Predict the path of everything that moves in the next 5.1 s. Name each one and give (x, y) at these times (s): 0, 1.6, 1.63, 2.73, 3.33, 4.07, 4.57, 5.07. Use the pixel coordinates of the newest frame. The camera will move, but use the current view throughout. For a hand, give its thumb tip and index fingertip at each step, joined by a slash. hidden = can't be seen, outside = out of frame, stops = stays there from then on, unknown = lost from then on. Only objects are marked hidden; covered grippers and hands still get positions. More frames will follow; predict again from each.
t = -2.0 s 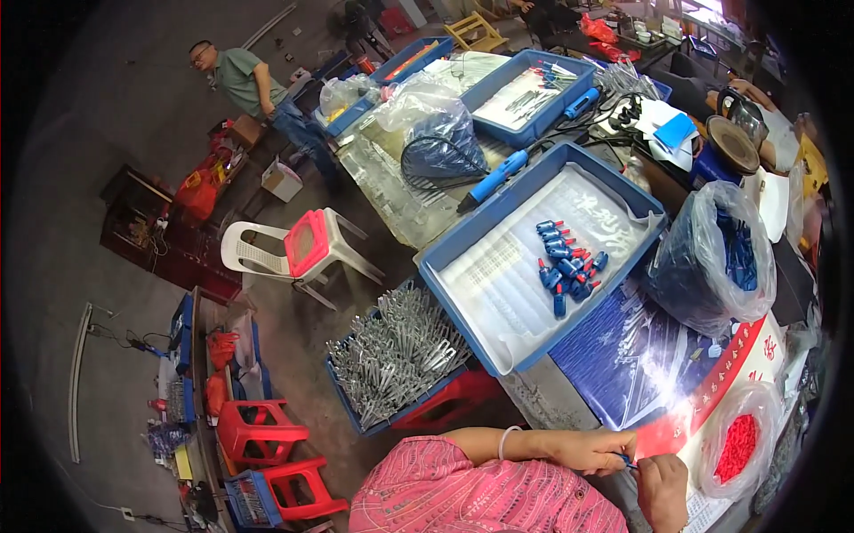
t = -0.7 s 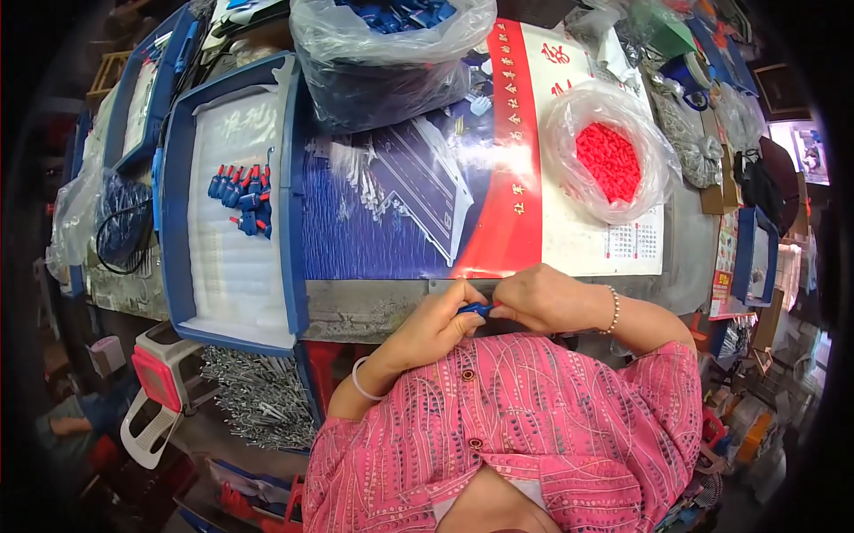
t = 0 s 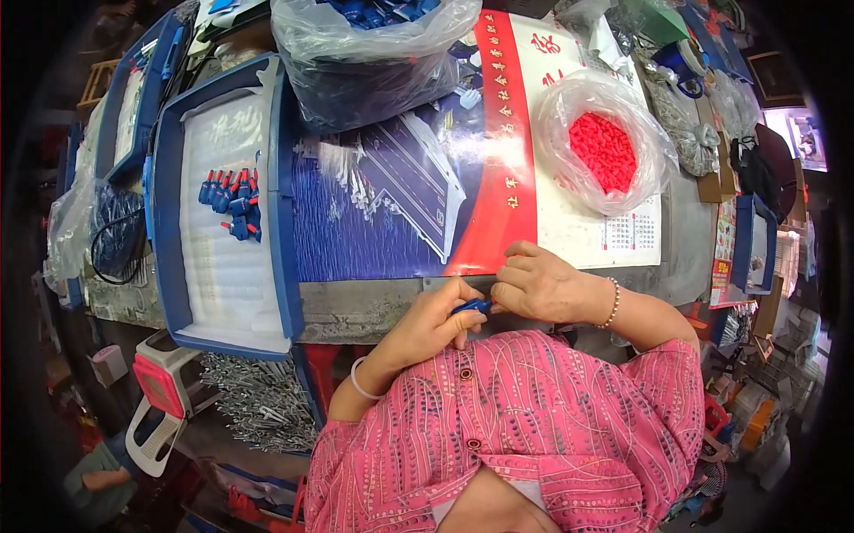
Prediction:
blue plastic nozzle piece: (474, 306) (475, 293) (476, 294) (476, 300) (464, 285) (420, 285) hidden hidden
small red plastic cap: hidden hidden hidden hidden (478, 277) (439, 279) hidden hidden
left hand: (479, 317)/(477, 305) (475, 301)/(466, 293) (477, 303)/(469, 297) (482, 318)/(482, 310) (468, 298)/(470, 300) (415, 296)/(415, 275) (241, 216)/(222, 202) (352, 294)/(350, 281)
right hand: (505, 311)/(504, 292) (486, 284)/(503, 301) (490, 294)/(505, 301) (489, 312)/(498, 296) (499, 273)/(498, 267) (479, 278)/(474, 293) (480, 283)/(477, 269) (392, 9)/outside

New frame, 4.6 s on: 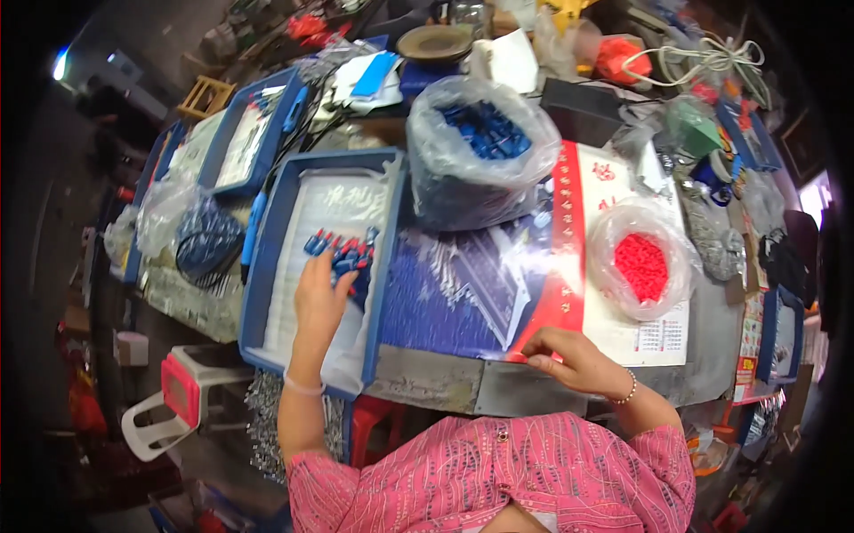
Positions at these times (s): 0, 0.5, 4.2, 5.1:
left hand: (350, 271)/(337, 254) (431, 357)/(433, 346) (520, 362)/(524, 355) (522, 377)/(525, 363)
right hand: (535, 363)/(534, 354) (503, 141)/(495, 130) (552, 133)/(552, 124) (565, 263)/(559, 246)

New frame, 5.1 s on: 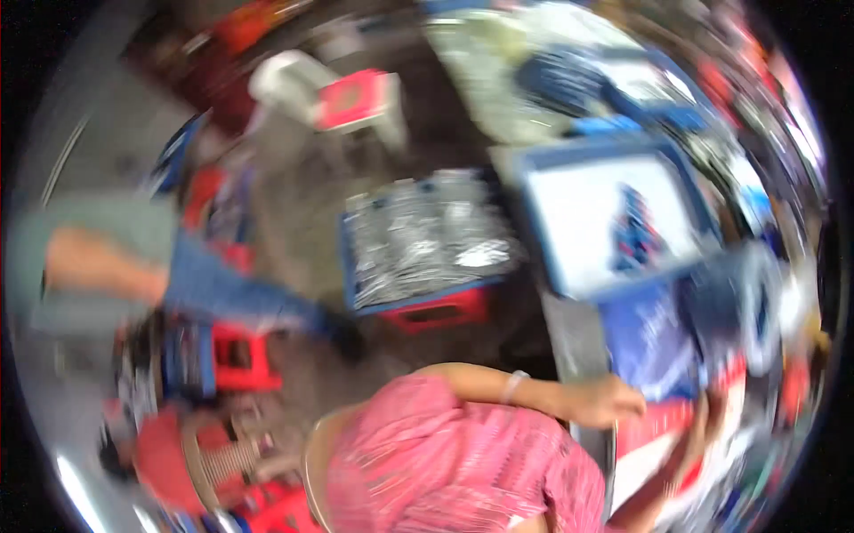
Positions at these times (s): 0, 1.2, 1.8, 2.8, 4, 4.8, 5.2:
blue plastic nozzle piece: hidden (635, 401) (635, 403) (642, 410) (643, 420) (637, 439) (636, 433)
left hand: (627, 421)/(635, 416) (632, 407)/(640, 399) (629, 412)/(635, 408) (640, 427)/(643, 420) (641, 426)/(644, 420) (635, 448)/(636, 444) (633, 444)/(635, 441)
right hand: (702, 402)/(710, 391) (679, 448)/(684, 444) (687, 455)/(687, 455) (647, 440)/(656, 434) (643, 444)/(645, 443) (646, 459)/(647, 454) (636, 455)/(643, 453)

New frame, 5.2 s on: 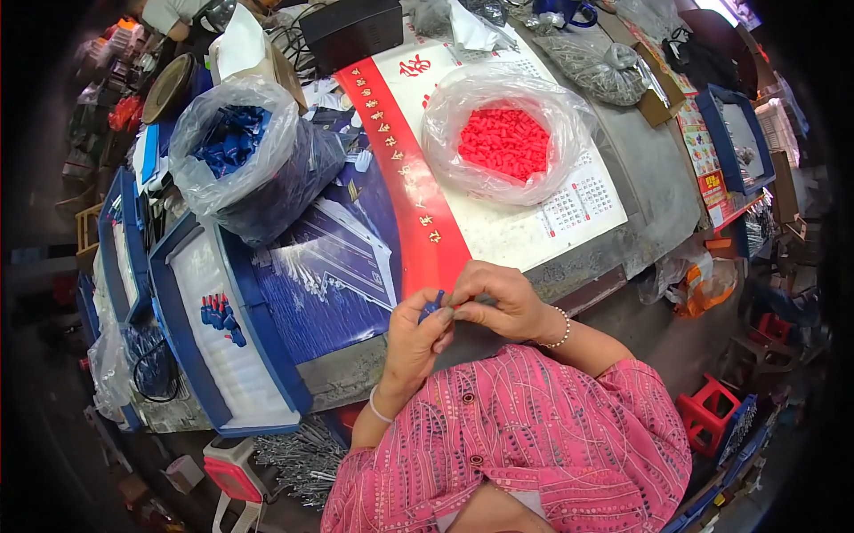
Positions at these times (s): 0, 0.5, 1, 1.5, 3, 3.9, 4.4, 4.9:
blue plastic nozzle piece: (432, 308) (433, 309) (450, 307) (446, 303) (396, 307) (420, 321) stops
small red plastic cap: (462, 288) (458, 293) hidden hidden hidden (443, 289) (445, 285) (439, 305)
left hand: (447, 309)/(446, 301) (446, 309)/(437, 292) (448, 314)/(453, 302) (441, 310)/(447, 298) (400, 312)/(399, 301) (423, 328)/(420, 312) stops
right hand: (459, 315)/(457, 302) (460, 302)/(453, 296) (470, 268)/(456, 273) (467, 269)/(453, 269) (470, 282)/(468, 269) (449, 292)/(439, 282) (459, 276)/(442, 278) (443, 312)/(440, 299)

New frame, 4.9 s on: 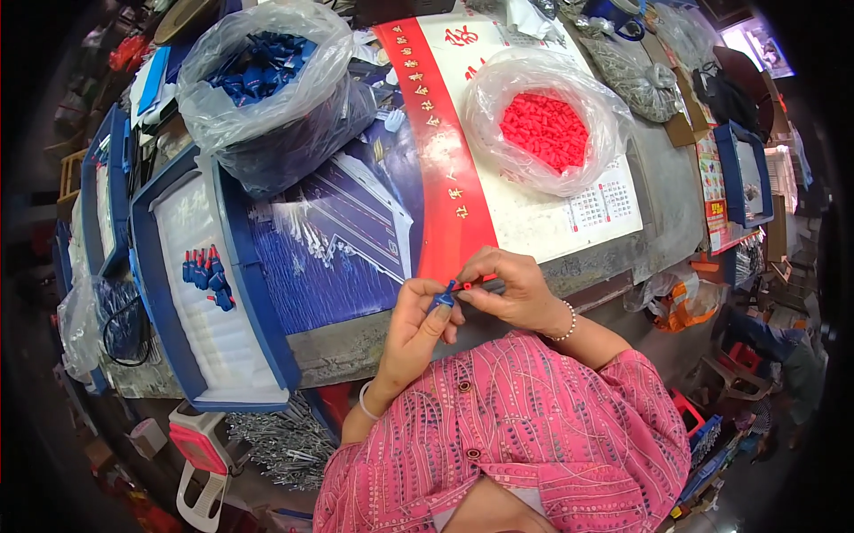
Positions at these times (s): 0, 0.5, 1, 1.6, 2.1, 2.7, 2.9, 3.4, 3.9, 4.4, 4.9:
blue plastic nozzle piece: (443, 300) (447, 301) (453, 302) (451, 302) (449, 300) (449, 309) (450, 318) (456, 325) (454, 328) (462, 330) (457, 319)
small red plastic cap: (466, 285) (464, 279) (470, 275) (466, 271) (460, 274) (462, 290) (467, 300) (471, 310) (475, 318) (476, 314) (476, 309)
left hand: (445, 308)/(444, 291) (449, 309)/(446, 292) (450, 310)/(450, 295) (443, 306)/(450, 295) (438, 302)/(448, 293) (442, 308)/(449, 301) (445, 319)/(447, 310) (461, 334)/(455, 316) (465, 337)/(457, 319) (465, 338)/(458, 319) (462, 332)/(454, 311)
right hand: (468, 293)/(468, 279) (468, 291)/(464, 278) (479, 279)/(467, 272) (478, 271)/(462, 267) (473, 272)/(459, 267) (470, 290)/(462, 285) (472, 302)/(463, 300) (479, 326)/(475, 304) (476, 345)/(480, 325) (481, 341)/(495, 320) (483, 328)/(483, 308)

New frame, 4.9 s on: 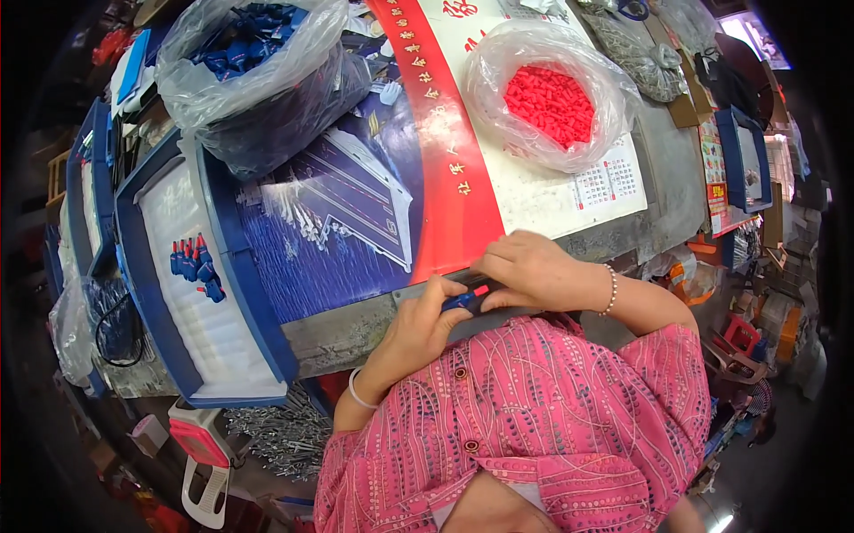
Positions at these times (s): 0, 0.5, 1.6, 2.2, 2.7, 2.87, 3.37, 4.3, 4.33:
blue plastic nozzle piece: (460, 301) (466, 310) (478, 291) (475, 296) (431, 291) (434, 291) (447, 287) (434, 287) (423, 291)
small red plastic cap: (480, 290) hidden hidden hidden (451, 275) (453, 277) hidden hidden hidden
left hand: (466, 314)/(457, 292) (472, 321)/(464, 300) (488, 306)/(464, 289) (488, 307)/(473, 294) (447, 301)/(439, 287) (444, 298)/(443, 283) (457, 296)/(442, 286) (436, 295)/(419, 274) (433, 298)/(417, 278)
right hand: (489, 310)/(487, 288) (479, 320)/(498, 309) (484, 274)/(503, 298) (493, 299)/(503, 289) (466, 248)/(467, 260) (471, 266)/(469, 261) (454, 276)/(460, 277) (435, 265)/(449, 282) (436, 267)/(448, 288)

